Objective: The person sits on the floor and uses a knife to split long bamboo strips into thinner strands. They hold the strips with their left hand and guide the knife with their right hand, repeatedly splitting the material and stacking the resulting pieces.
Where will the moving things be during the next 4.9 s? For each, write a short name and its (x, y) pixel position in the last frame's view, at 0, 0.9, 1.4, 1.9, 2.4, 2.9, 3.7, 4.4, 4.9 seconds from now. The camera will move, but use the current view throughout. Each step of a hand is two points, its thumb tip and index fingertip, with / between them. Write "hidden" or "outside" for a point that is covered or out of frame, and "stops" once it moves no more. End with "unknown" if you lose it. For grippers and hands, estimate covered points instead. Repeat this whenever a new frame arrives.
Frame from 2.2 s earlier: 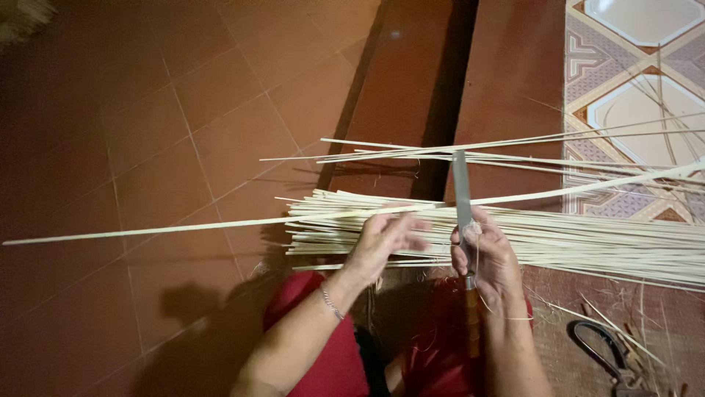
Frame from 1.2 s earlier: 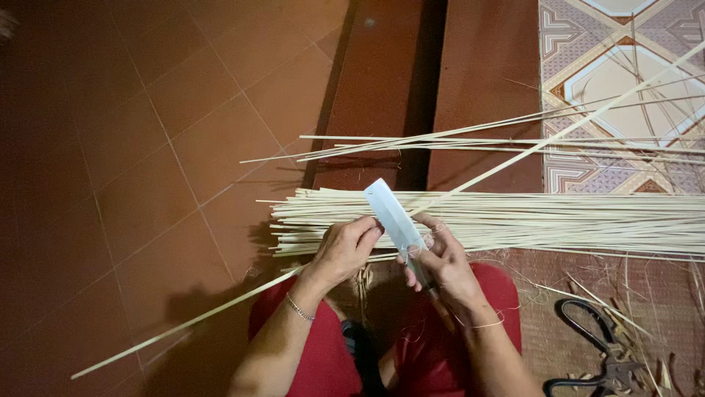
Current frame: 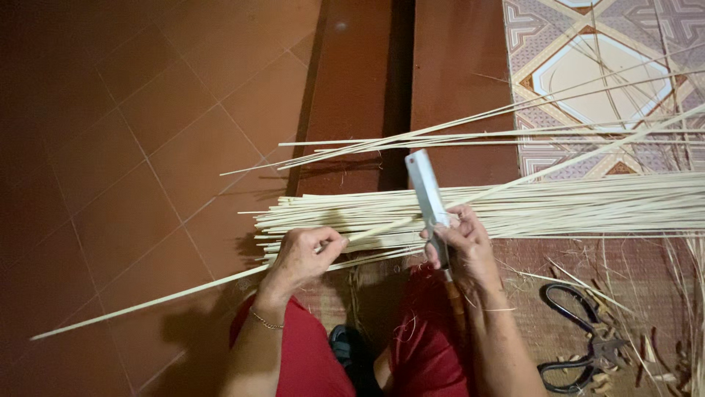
knife with wooden handle: (442, 245) (432, 247) (403, 258) (426, 247) (460, 239) (397, 255) (464, 238) (407, 254) (410, 252)
long bamboo strip: (374, 232) (373, 233) (385, 232) (362, 238) (323, 245) (294, 263) (278, 259) (267, 272) (265, 276)
left hand: (344, 240)/(345, 240) (352, 242)/(356, 244) (361, 240)/(362, 241) (354, 243)/(358, 244) (328, 244)/(328, 245) (363, 238)/(365, 242) (332, 244)/(334, 245) (355, 235)/(359, 235) (354, 239)/(357, 239)
right hand: (438, 224)/(442, 212) (430, 229)/(432, 224) (399, 243)/(402, 234) (426, 230)/(428, 226) (461, 216)/(465, 208) (393, 243)/(396, 233) (464, 217)/(468, 210) (402, 242)/(398, 218) (407, 239)/(409, 206)

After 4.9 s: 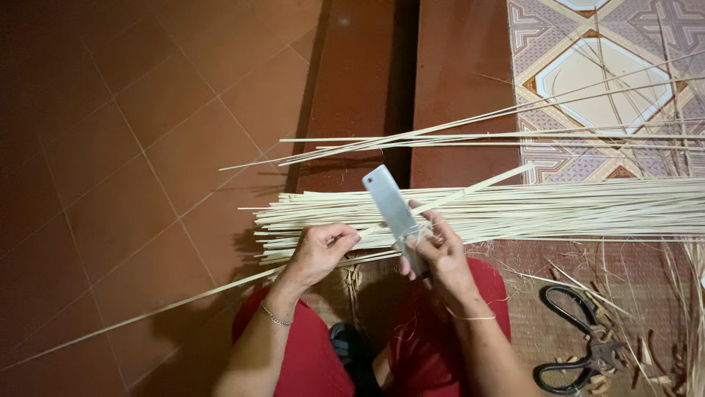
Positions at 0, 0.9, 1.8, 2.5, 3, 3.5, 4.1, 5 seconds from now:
knife with wooden handle: (413, 251) (482, 238) (415, 263) (422, 257) (432, 254) (449, 249) (421, 260) (452, 249)
long bamboo strip: (267, 273) (256, 268) (280, 268) (318, 249) (321, 251) (311, 254) (293, 259) (275, 265)
left hand: (356, 237)/(360, 238) (331, 245)/(336, 244) (365, 227)/(359, 222) (367, 232)/(369, 229) (367, 238)/(373, 235) (356, 239)/(360, 236) (367, 239)/(369, 233) (353, 241)/(357, 241)
right hand: (411, 239)/(413, 205) (483, 217)/(487, 184) (406, 243)/(400, 223) (416, 239)/(412, 219) (429, 235)/(429, 224) (448, 229)/(453, 219) (416, 236)/(418, 232) (453, 228)/(453, 221)

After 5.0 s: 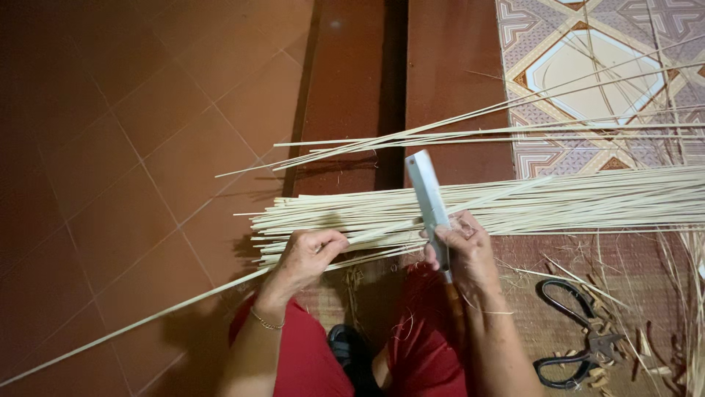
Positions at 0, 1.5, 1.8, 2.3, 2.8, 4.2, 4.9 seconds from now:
knife with wooden handle: (442, 247) (466, 241) (497, 238) (414, 253) (437, 246) (465, 241) (447, 245)
long bamboo strip: (267, 270) (255, 268) (251, 270) (269, 273) stops
left hand: (344, 243)/(348, 243) (340, 241)/(341, 239) (326, 237)/(329, 238) (347, 238)/(353, 236) (347, 243)/(353, 242) (338, 250)/(343, 252) (335, 251)/(340, 253)
right hand: (442, 226)/(442, 219) (467, 218)/(469, 204) (504, 212)/(504, 197) (411, 238)/(410, 206) (434, 231)/(429, 210) (462, 222)/(457, 210) (449, 229)/(444, 205)

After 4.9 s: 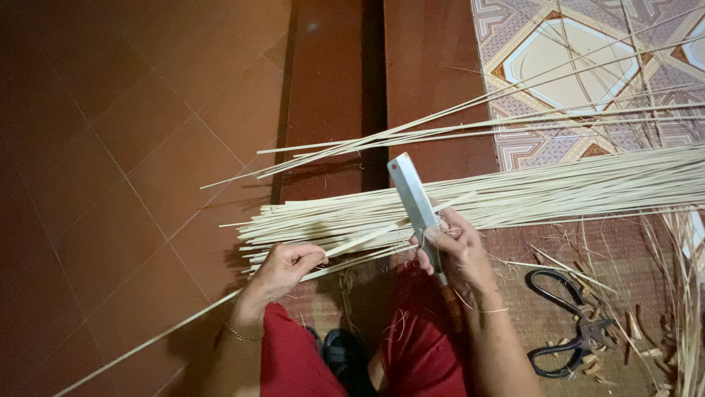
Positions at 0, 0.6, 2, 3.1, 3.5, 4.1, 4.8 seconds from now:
knife with wooden handle: (431, 245) (493, 232) (415, 253) (429, 248) (435, 246) (508, 236) (463, 248)
left hand: (321, 257)/(326, 259) (316, 256)/(322, 256) (327, 256)/(332, 261) (326, 255)/(331, 260) (330, 257)/(335, 261) (318, 248)/(323, 249) (336, 245)/(339, 241)
right hand: (432, 229)/(426, 205) (489, 208)/(489, 180) (411, 239)/(409, 210) (422, 233)/(415, 211) (431, 233)/(428, 204) (512, 213)/(516, 184) (453, 239)/(466, 190)

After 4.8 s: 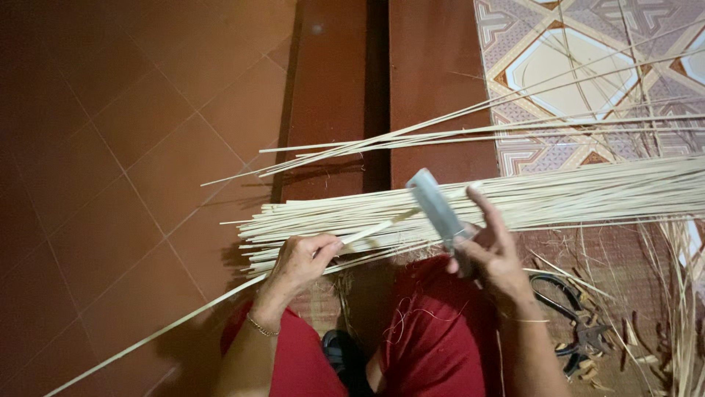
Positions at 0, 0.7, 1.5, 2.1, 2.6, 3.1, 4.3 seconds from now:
knife with wooden handle: (465, 249) (518, 240) (431, 253) (492, 250) (460, 256) (492, 251) (459, 253)
long bamboo strip: (264, 276) (253, 286) (263, 283) (268, 285) (281, 285) (279, 281) (270, 282)
right hand: (455, 240)/(470, 192) (515, 220)/(531, 188) (424, 251)/(435, 203) (491, 232)/(510, 189) (455, 237)/(461, 197) (503, 231)/(492, 185) (462, 229)/(471, 188)

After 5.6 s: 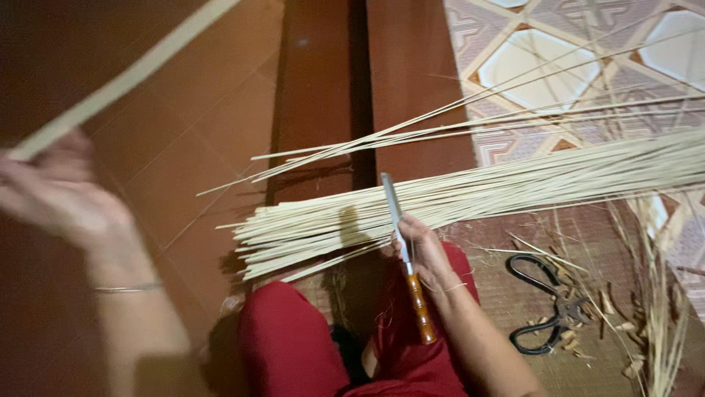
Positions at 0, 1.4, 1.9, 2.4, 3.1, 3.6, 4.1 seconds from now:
knife with wooden handle: (405, 256) (406, 248) (407, 249) (412, 249) (361, 254) (357, 247) (391, 235)
long bamboo strip: (44, 138) (430, 120) stops
long bamboo strip: hidden hidden (439, 178) (426, 163) (379, 190) (379, 191) (383, 196)
left hand: (40, 168)/(53, 162) (349, 193)/(354, 193) (351, 201)/(355, 205) (347, 188)/(350, 188) (320, 217)/(319, 215) (317, 225)/(315, 226) (303, 236)/(301, 235)
right hand: (401, 223)/(394, 216) (406, 219)/(402, 215) (408, 217)/(403, 217) (412, 218)/(408, 205) (350, 230)/(350, 211) (348, 229)/(349, 212) (386, 210)/(389, 195)

